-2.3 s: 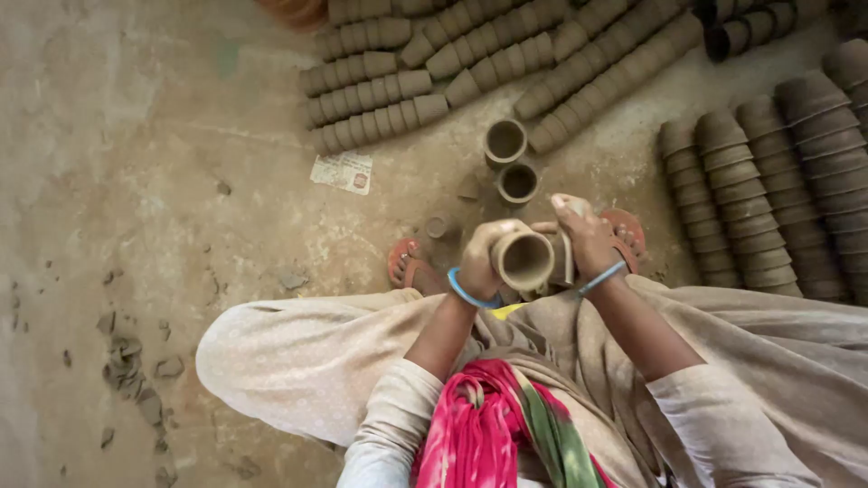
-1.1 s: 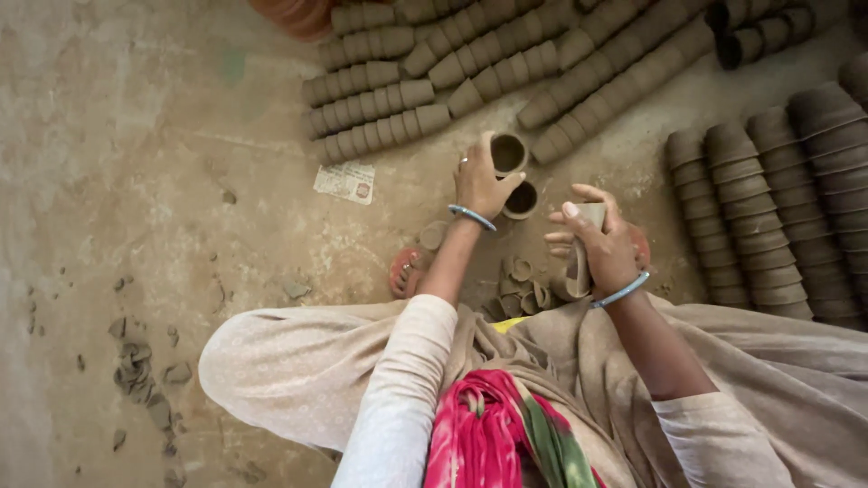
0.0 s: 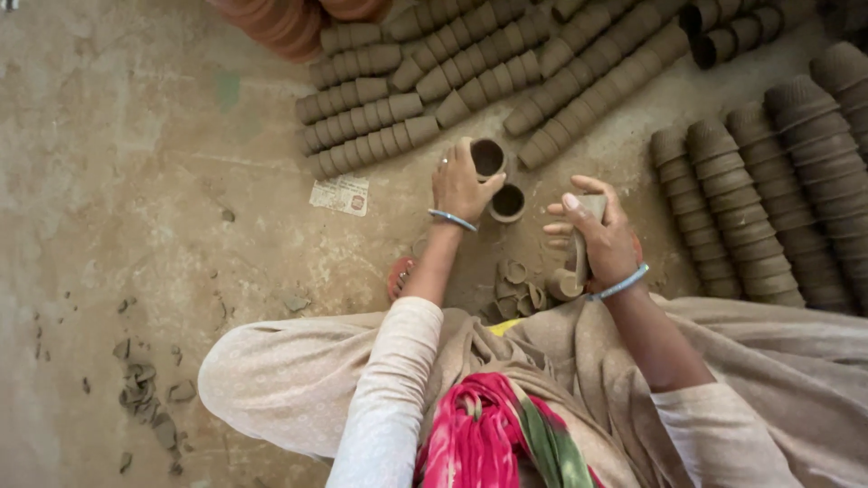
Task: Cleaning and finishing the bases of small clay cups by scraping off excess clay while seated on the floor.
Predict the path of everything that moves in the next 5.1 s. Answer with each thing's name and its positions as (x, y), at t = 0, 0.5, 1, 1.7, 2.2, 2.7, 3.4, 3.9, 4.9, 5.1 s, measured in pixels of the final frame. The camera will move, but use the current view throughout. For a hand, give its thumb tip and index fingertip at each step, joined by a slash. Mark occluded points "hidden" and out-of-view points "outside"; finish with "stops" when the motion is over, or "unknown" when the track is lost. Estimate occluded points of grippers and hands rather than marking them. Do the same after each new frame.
grey sandpaper piece: (580, 241) (579, 242) (566, 217) (553, 236) (542, 253) (534, 255) (516, 271) (526, 269) (526, 243) (535, 261)
small clay cup: (486, 159) (491, 163) (485, 159) (468, 160) (494, 248) (496, 255) (500, 267) (496, 279) (511, 289) (500, 295)
left hand: (502, 177)/(470, 140) (502, 186)/(480, 141) (497, 184)/(472, 135) (464, 180)/(441, 141) (486, 214)/(499, 223) (517, 282)/(536, 246) (501, 248)/(496, 251) (493, 242)/(500, 250) (523, 276)/(523, 276) (508, 261)/(512, 273)
right hand: (570, 201)/(576, 180) (565, 202)/(572, 182) (534, 193)/(561, 158) (479, 178)/(485, 131) (511, 266)/(528, 187) (477, 344)/(449, 303) (487, 276)/(490, 225) (505, 250)/(505, 225) (504, 236)/(506, 208) (528, 223)/(512, 218)

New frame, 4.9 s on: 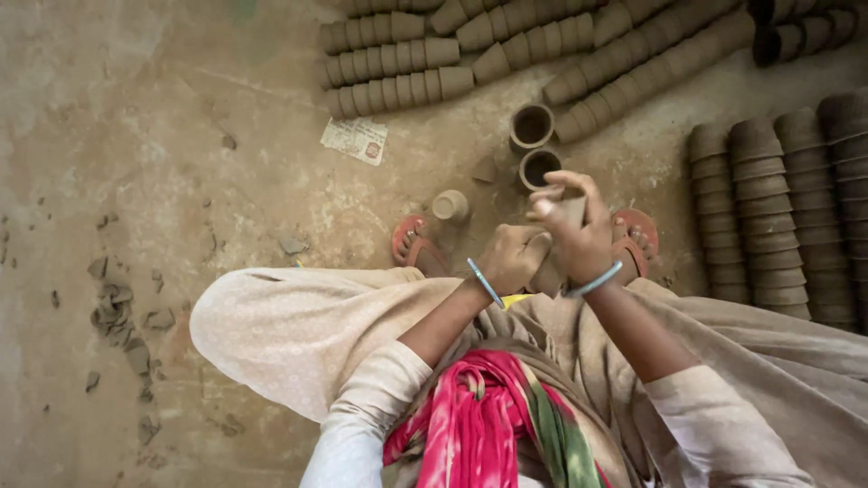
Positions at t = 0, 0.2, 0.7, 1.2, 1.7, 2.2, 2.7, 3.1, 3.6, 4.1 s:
grey sandpaper piece: (564, 220) (563, 241) (591, 245) (599, 241) (611, 234) (627, 225) (566, 228) (553, 244) (553, 250) (533, 231)
small clay cup: (547, 264) (549, 265) (471, 201) (457, 209) (448, 210) stops
small clay cup: (540, 168) (540, 168) (540, 168) (540, 168) (538, 177) (538, 173) (538, 237) (536, 251) (536, 247) hidden
left hand: (547, 256)/(547, 256) (542, 236)/(542, 249) (473, 184)/(473, 182) (470, 215)/(444, 188) (532, 207)/(534, 179) (536, 196)/(533, 181) (535, 207)/(550, 216) (544, 240)/(538, 236) (529, 233)/(533, 235) (532, 228)/(529, 226)
right hand: (544, 210)/(549, 181) (564, 201)/(546, 195) (591, 193)/(588, 180) (596, 191)/(593, 176) (610, 185)/(608, 168) (636, 173)/(632, 153) (527, 255)/(553, 183) (542, 242)/(550, 208) (522, 268)/(533, 210) (501, 269)/(513, 205)

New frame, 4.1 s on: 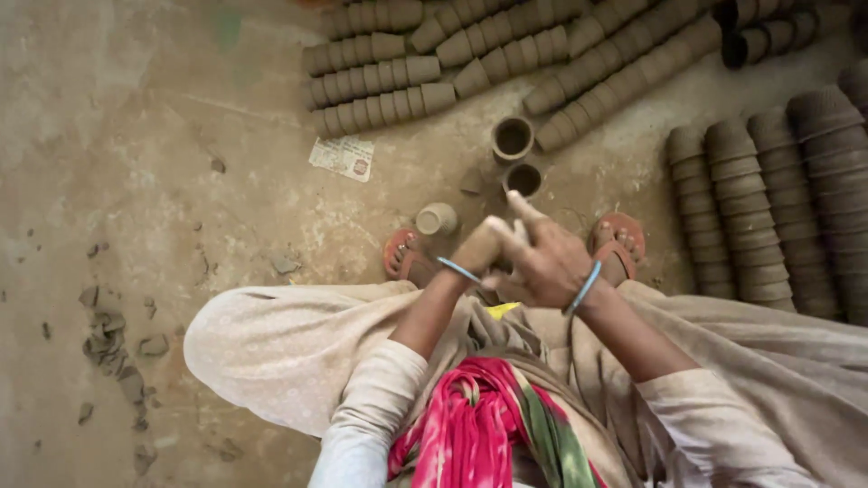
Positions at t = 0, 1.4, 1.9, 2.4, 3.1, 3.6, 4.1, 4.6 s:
grey sandpaper piece: (519, 237) hidden (542, 239) (544, 261) (572, 246) (584, 241) (592, 234) (578, 229)
small clay cup: hidden hidden (514, 257) (530, 268) (449, 216) stops
small clay cup: (511, 137) (511, 137) (511, 137) (511, 137) (511, 137) (511, 137) (523, 134) (534, 222)
left hand: (520, 234)/(518, 232) (515, 223)/(530, 227) (513, 223)/(516, 230) (524, 233)/(522, 245) (455, 224)/(440, 203) (508, 178)/(484, 111) (528, 162)/(503, 122) (512, 198)/(533, 197)
right hand: (490, 276)/(499, 213) (493, 298)/(507, 211) (519, 236)/(525, 199) (533, 220)/(523, 203) (582, 186)/(565, 179) (599, 185)/(584, 173) (606, 179)/(594, 168) (547, 225)/(579, 163)

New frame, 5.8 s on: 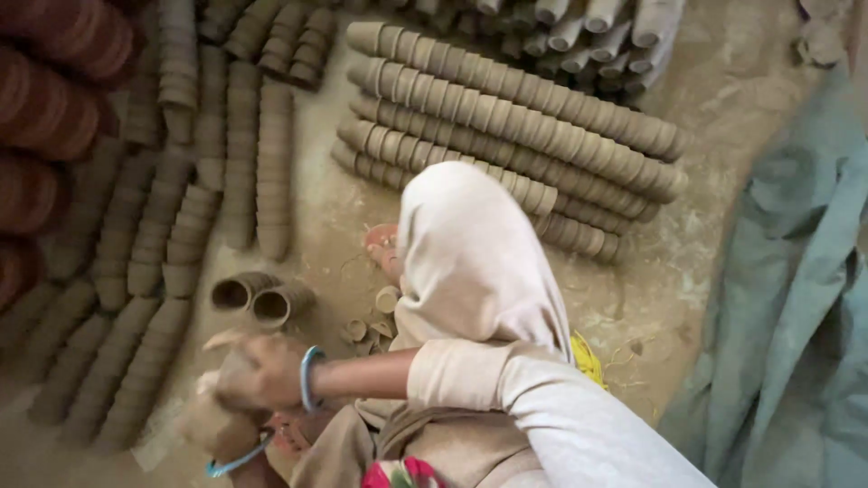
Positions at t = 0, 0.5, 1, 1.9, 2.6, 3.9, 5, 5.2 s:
grey sandpaper piece: hidden (248, 351) (265, 356) (295, 366) (274, 381) (370, 352) stops
small clay cup: (233, 380) (251, 386) (268, 388) (262, 417) (287, 404) (260, 402) (244, 467) (234, 487)
stack of nested clay cups: (260, 430) (260, 430) (260, 430) (260, 430) (260, 430) (317, 380) (270, 381) (258, 312)
left hand: (293, 340)/(312, 339) (221, 413)/(255, 399) (273, 389)/(264, 390) (243, 402)/(279, 387) (296, 383)/(310, 388) (298, 389)/(269, 397) (311, 443)/(251, 445) (311, 429)/(243, 461)
right hand: (224, 389)/(209, 355) (210, 371)/(209, 346) (255, 429)/(215, 395) (274, 365)/(270, 339) (262, 369)/(253, 344) (327, 345)/(337, 333) (268, 335)/(266, 284) (286, 252)/(284, 142)

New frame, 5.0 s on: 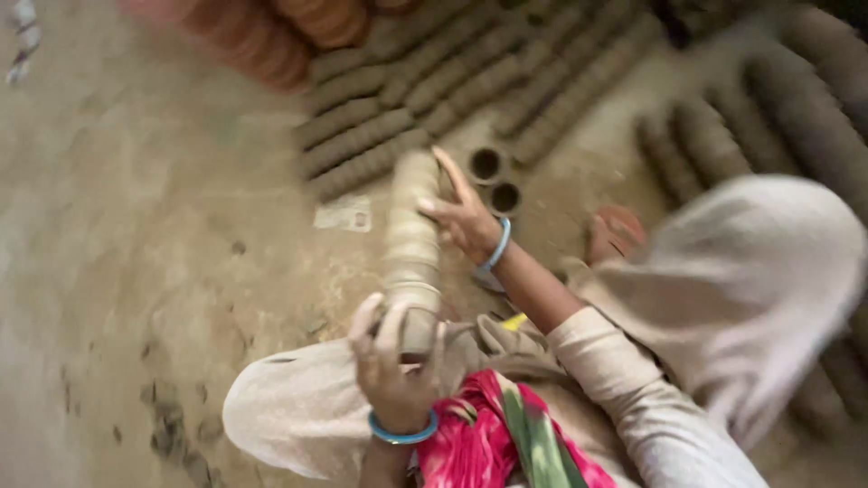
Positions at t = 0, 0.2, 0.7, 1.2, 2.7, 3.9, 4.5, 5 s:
small clay cup: (411, 329) (458, 368) outside (852, 304) hidden hidden hidden hidden
stack of nested clay cups: (414, 251) (511, 197) outside outside (858, 335) outside hidden hidden
small clay cup: hidden hidden hidden hidden outside outside (765, 57) (704, 27)
left hand: (441, 330)/(400, 305) (504, 340)/(459, 342) outside (853, 339)/(862, 273) (805, 335)/(812, 319) outside (475, 205)/(477, 180) (433, 246)/(429, 233)
right hand: (428, 207)/(437, 154) (588, 150)/(637, 6) outside outside (851, 360)/(826, 402) outside (740, 68)/(779, 40) (676, 59)/(732, 5)

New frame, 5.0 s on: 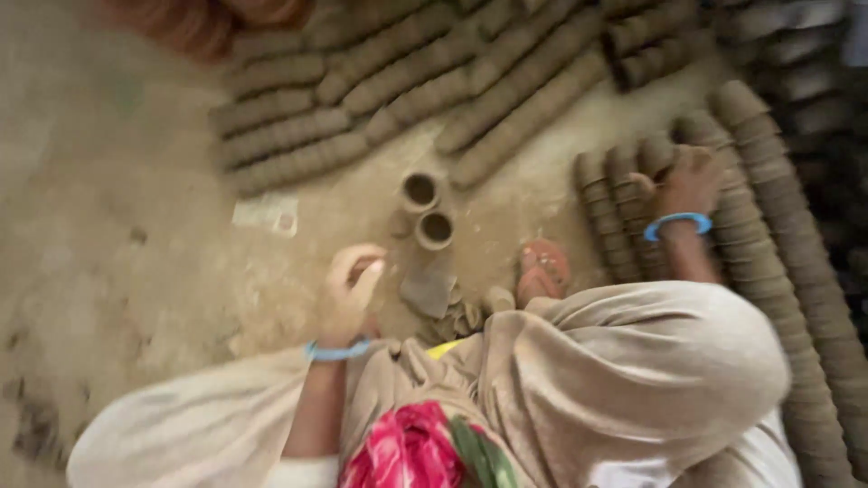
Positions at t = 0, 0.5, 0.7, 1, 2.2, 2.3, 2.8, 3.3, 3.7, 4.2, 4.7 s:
grey sandpaper piece: (427, 287) (419, 280) (416, 276) (412, 273) (414, 291) (416, 305) (445, 266) (452, 264) (436, 278) (430, 276) (454, 226)
small clay cup: (659, 160) (644, 158) (634, 156) stops
small clay cup: (434, 229) (436, 223) (439, 218) (430, 211) (423, 265) (431, 275) (428, 284) (438, 277) (437, 278) (420, 286) (445, 297)
left hand: (379, 268)/(379, 254) (443, 252)/(437, 229) (443, 240)/(440, 233) (436, 231)/(431, 227) (426, 241)/(443, 238) (444, 262)/(458, 254) (411, 249)/(420, 259) (437, 269)/(432, 263) (435, 248)/(447, 260) (431, 282)/(442, 269) (426, 262)/(435, 277)

